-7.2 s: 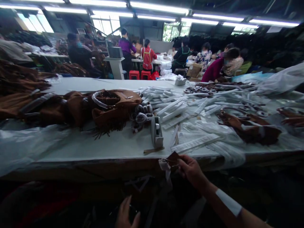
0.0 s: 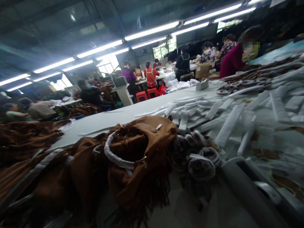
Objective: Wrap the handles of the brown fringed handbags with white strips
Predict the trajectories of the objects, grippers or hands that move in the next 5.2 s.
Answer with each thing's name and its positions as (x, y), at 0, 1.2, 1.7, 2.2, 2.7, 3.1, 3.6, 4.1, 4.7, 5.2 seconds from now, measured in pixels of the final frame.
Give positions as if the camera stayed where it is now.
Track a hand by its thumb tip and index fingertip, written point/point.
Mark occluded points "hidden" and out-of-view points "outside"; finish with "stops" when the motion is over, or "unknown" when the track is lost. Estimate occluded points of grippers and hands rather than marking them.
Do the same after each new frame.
brown fringed handbag with white-wrapped handle: (140, 161) (147, 178) outside outside outside outside outside outside outside outside

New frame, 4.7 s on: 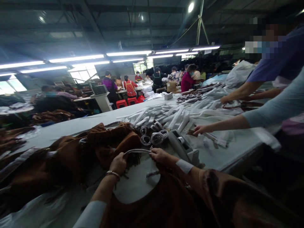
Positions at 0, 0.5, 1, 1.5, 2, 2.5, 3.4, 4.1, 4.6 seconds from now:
brown fringed handbag with white-wrapped handle: (150, 210) outside outside hidden outside outside (146, 223) (146, 225) (148, 227)
left hand: (127, 154)/(126, 159) (116, 183)/(112, 174) (107, 193)/(104, 195) unknown
right hand: (150, 154)/(150, 157) (165, 172)/(163, 161) (170, 184)/(164, 174) (138, 195)/(132, 168) (181, 198)/(175, 183) (159, 192)/(156, 181) (130, 183)/(128, 182) (129, 180)/(127, 181) (128, 183)/(126, 183)

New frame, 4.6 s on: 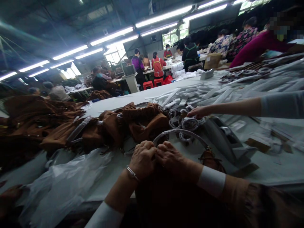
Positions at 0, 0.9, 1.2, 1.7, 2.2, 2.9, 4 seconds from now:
brown fringed handbag with white-wrapped handle: (178, 203) (186, 205) (181, 207) (187, 215) (184, 216) (183, 217) (194, 218)
left hand: (158, 159)/(160, 153) (158, 163)/(161, 158) (154, 161)/(157, 156) (156, 160)/(162, 156) (156, 173)/(158, 164) (153, 175)/(156, 166) (171, 192)/(168, 181)
right hand: (158, 159)/(156, 158) (161, 179)/(154, 164) (162, 176)/(156, 169) (160, 181)/(154, 176) (158, 183)/(154, 183) (153, 182)/(152, 186) (162, 178)/(159, 183)

